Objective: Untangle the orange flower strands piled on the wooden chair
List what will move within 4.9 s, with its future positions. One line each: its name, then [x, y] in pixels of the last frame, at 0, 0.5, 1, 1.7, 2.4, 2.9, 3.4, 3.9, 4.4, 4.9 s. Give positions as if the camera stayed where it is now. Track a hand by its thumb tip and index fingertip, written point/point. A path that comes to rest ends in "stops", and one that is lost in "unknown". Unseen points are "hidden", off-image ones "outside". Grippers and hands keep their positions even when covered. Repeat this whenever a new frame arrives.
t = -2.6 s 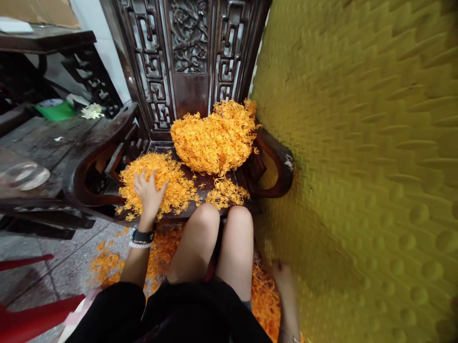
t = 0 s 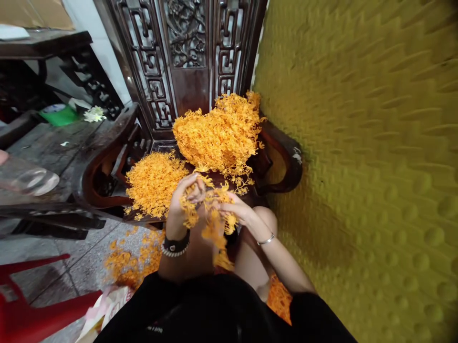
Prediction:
orange flower strand: [215, 212] [215, 194] [217, 146] [218, 160] [275, 197] [299, 206] [246, 214] [234, 212] [236, 197] [239, 213]
left hand: [198, 173]/[198, 188] [169, 163]/[177, 182] [174, 113]/[181, 127] [212, 138]/[216, 151] [214, 217]/[203, 236] [138, 189]/[131, 213] [188, 169]/[192, 182] [205, 179]/[212, 190] [185, 180]/[193, 209] [161, 174]/[175, 195]
right hand: [215, 204]/[212, 189] [218, 219]/[221, 210] [229, 169]/[230, 163] [214, 147]/[215, 133] [232, 225]/[246, 226] [295, 201]/[292, 215] [223, 188]/[222, 191] [213, 198]/[220, 201] [242, 169]/[236, 198] [211, 172]/[205, 176]

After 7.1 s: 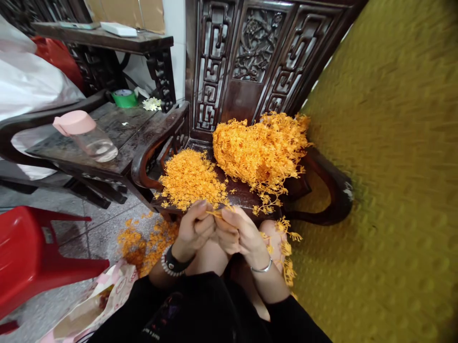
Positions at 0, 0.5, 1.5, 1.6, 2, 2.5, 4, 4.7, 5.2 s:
orange flower strand: [283, 243] [280, 246] [272, 234] [272, 234] [271, 247] [285, 271] [252, 221] [262, 231] [271, 213]
left hand: [207, 202]/[195, 219] [202, 194]/[203, 212] [164, 170]/[174, 182] [171, 170]/[178, 183] [228, 201]/[232, 211] [264, 245]/[257, 237] [210, 187]/[209, 185] [244, 217]/[246, 198] [241, 219]/[242, 218]
right hand: [223, 209]/[232, 230] [225, 202]/[227, 229] [200, 166]/[203, 162] [203, 160]/[203, 159] [253, 208]/[253, 222] [303, 295]/[302, 304] [267, 205]/[263, 203] [274, 203]/[281, 221] [277, 174]/[292, 198]

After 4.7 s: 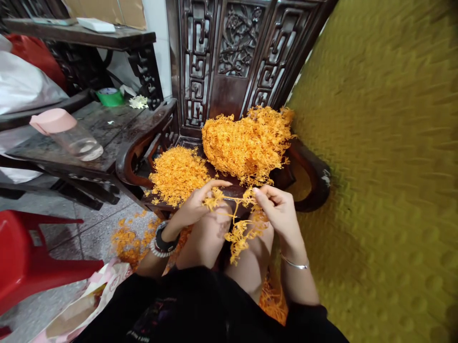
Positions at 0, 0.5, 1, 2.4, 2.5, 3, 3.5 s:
orange flower strand: [240, 214] [249, 198] [240, 164] [236, 177] [236, 178] [233, 179] [229, 179]
left hand: [225, 204]/[228, 186] [223, 206]/[226, 207] [204, 199]/[204, 214] [188, 173]/[181, 149] [183, 169]/[177, 150] [183, 156]/[185, 154] [184, 155]/[186, 158]
right hand: [252, 189]/[260, 206] [256, 161]/[270, 183] [253, 122]/[257, 132] [238, 136]/[249, 151] [239, 137]/[249, 152] [234, 138]/[246, 154] [230, 140]/[242, 155]

